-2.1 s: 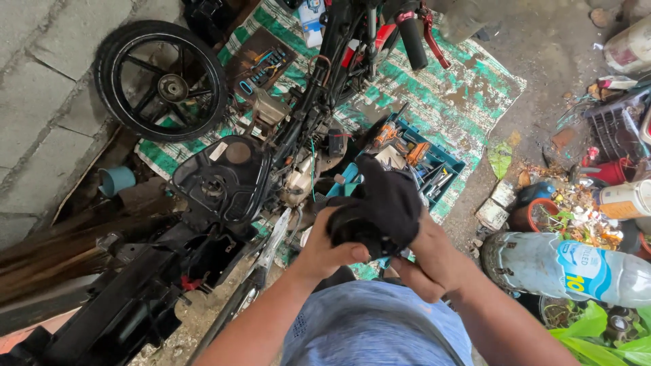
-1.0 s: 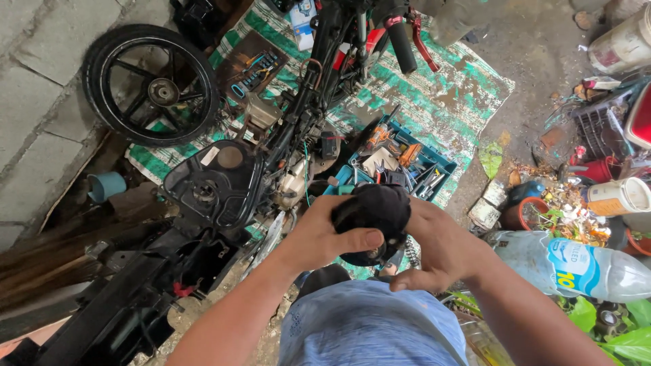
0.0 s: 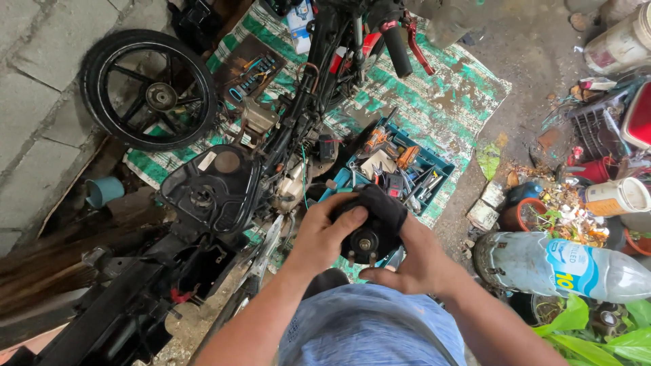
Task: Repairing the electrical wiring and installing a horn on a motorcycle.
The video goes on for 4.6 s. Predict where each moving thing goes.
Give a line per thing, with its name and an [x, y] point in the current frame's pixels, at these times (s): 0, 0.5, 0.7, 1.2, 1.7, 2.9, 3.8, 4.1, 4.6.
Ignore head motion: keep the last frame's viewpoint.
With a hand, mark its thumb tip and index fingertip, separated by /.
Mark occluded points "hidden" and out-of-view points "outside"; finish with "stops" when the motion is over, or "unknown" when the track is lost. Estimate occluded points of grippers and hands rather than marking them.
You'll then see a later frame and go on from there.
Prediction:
black and orange disc horn: [364, 234] [367, 233] [366, 206] [364, 230] [367, 241] [362, 223] [366, 240] [345, 223] [346, 207]
black cloth rag: [384, 206] [392, 213] [403, 200] [378, 209] [387, 223] [385, 211] [380, 217] [401, 230] [393, 214]
left hand: [368, 213]/[371, 205] [360, 209]/[375, 194] [379, 232]/[362, 179] [372, 262]/[367, 199] [364, 272]/[369, 216] [374, 258]/[364, 189] [359, 278]/[359, 226] [357, 260]/[348, 198] [354, 214]/[344, 176]
right hand: [362, 278]/[372, 208] [358, 264]/[380, 205] [355, 232]/[395, 183] [368, 265]/[374, 206] [371, 272]/[374, 214] [351, 259]/[369, 200] [378, 291]/[370, 223] [421, 263]/[393, 216] [387, 243]/[379, 219]

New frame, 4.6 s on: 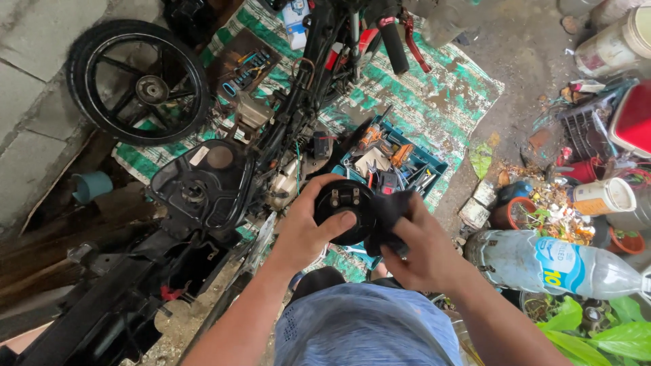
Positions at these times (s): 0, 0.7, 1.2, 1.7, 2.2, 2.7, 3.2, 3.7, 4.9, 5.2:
black and orange disc horn: [345, 210] [346, 191] [351, 187] [368, 196] [367, 218] [371, 197] [371, 192] [374, 192] [377, 210] [363, 200]
black cloth rag: [392, 219] [386, 242] [381, 212] [386, 228] [391, 211] [394, 223] [381, 224] [388, 222] [402, 222] [401, 245]
left hand: [353, 219]/[343, 180] [358, 192]/[339, 164] [366, 192]/[341, 165] [381, 192]/[353, 176] [381, 216]/[368, 190] [384, 193]/[362, 177] [379, 191]/[355, 178] [388, 197]/[359, 174] [395, 237]/[381, 184] [381, 225]/[363, 183]
right hand: [386, 247]/[377, 224] [390, 250]/[388, 234] [374, 249]/[384, 257] [363, 243]/[385, 214] [389, 234]/[391, 229] [378, 233]/[399, 232] [370, 238]/[377, 238] [379, 232]/[391, 220] [387, 245]/[393, 230] [400, 258]/[400, 228]

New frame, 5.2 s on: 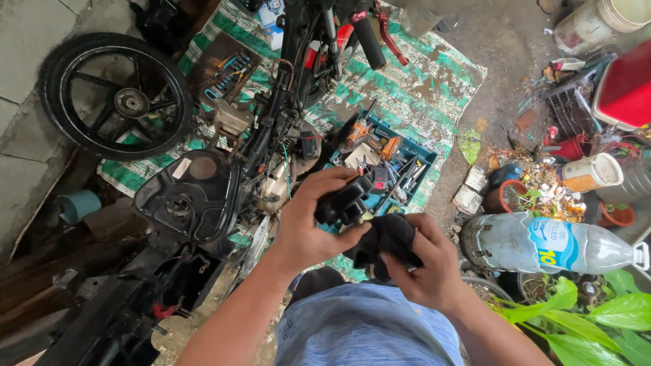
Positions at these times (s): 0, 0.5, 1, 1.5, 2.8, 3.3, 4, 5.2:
black and orange disc horn: [344, 201] [364, 210] [340, 211] [343, 194] [349, 216] [356, 229] [370, 235] [361, 241]
black cloth rag: [389, 241] [383, 222] [385, 228] [361, 232] [396, 216] [397, 227] [387, 207] [403, 226]
left hand: [365, 224]/[341, 184] [365, 230]/[374, 177] [364, 243]/[344, 186] [344, 214]/[323, 173] [370, 247]/[347, 187] [378, 261]/[352, 202] [385, 265]/[375, 203] [378, 268]/[359, 219]
right hand: [389, 254]/[386, 224] [387, 233]/[368, 231] [376, 245]/[376, 233] [356, 254]/[355, 240] [396, 204]/[406, 214] [403, 213]/[399, 221] [400, 212]/[399, 218] [400, 235]/[395, 224]

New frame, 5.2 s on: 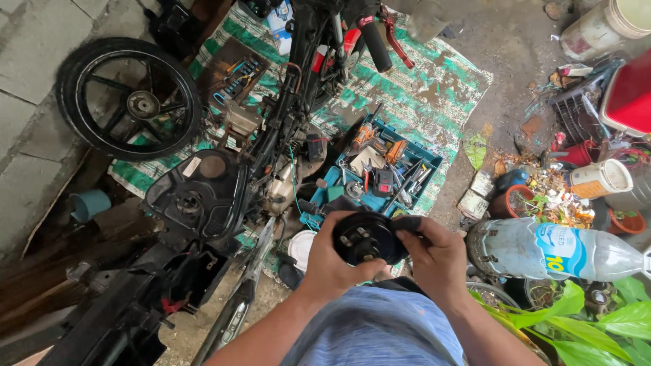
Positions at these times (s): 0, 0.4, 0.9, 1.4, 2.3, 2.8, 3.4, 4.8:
black and orange disc horn: [363, 240] [367, 241] [372, 249] [358, 237] [366, 231] [354, 223] [359, 226] [353, 218]
black cloth rag: [406, 226] [389, 215] [392, 222] [394, 223] [396, 213] [392, 217] [385, 206] [375, 194]
left hand: [380, 267]/[361, 219] [372, 270]/[369, 216] [369, 282]/[373, 223] [373, 259]/[357, 214] [373, 253]/[369, 208] [368, 253]/[353, 198] [364, 253]/[360, 206] [359, 246]/[351, 201]
right hand: [403, 234]/[397, 223] [389, 222]/[384, 216] [385, 227]/[379, 219] [386, 227]/[386, 225] [385, 222]/[385, 219] [385, 214]/[386, 215] [376, 212]/[378, 214] [366, 198]/[368, 205]

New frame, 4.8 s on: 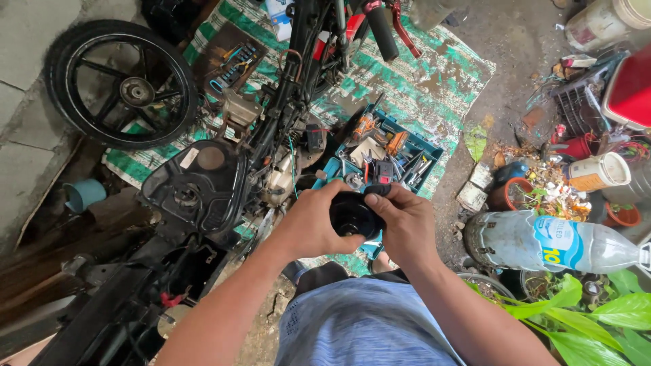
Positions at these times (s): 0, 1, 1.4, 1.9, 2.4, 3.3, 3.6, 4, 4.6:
black and orange disc horn: [355, 216] [342, 216] [356, 222] [330, 207] [345, 204] [328, 194] [328, 190] [320, 189] [340, 207]
black cloth rag: [377, 191] [407, 204] [395, 232] [383, 231] [391, 234] [385, 233] [405, 244] [407, 264] [377, 192]
left hand: [361, 243]/[353, 198] [355, 244]/[345, 194] [369, 254]/[362, 198] [314, 203]/[339, 184] [346, 195]/[341, 169] [300, 168]/[337, 155] [301, 170]/[330, 149] [286, 163]/[334, 162] [309, 179]/[346, 169]
right hand: [368, 195]/[370, 202] [421, 224]/[418, 193] [386, 252]/[377, 225] [408, 240]/[394, 201] [403, 248]/[394, 225] [416, 243]/[407, 227] [441, 253]/[440, 215] [427, 255]/[418, 240] [365, 234]/[367, 193]

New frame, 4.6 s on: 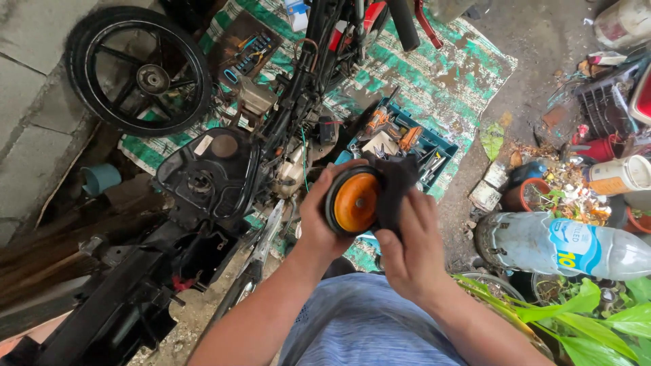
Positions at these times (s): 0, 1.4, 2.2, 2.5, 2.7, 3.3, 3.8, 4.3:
black and orange disc horn: [355, 201] [352, 203] [365, 215] [386, 257] [365, 227] [359, 202] [354, 185] [360, 206]
black cloth rag: [396, 188] [407, 199] [390, 215] [397, 167] [406, 183] [375, 229] [377, 223] [383, 223]
left hand: [325, 171]/[364, 163] [326, 164]/[363, 170] [356, 176]/[377, 182] [391, 212]/[397, 228] [365, 183]/[371, 200] [338, 168]/[366, 160] [361, 202]/[362, 160] [343, 186]/[371, 170]
right hand: [381, 231]/[385, 189] [432, 209]/[424, 205] [397, 222]/[382, 227] [399, 194]/[392, 205] [434, 185]/[417, 181] [382, 203]/[378, 200] [381, 202]/[370, 201] [404, 211]/[384, 201]

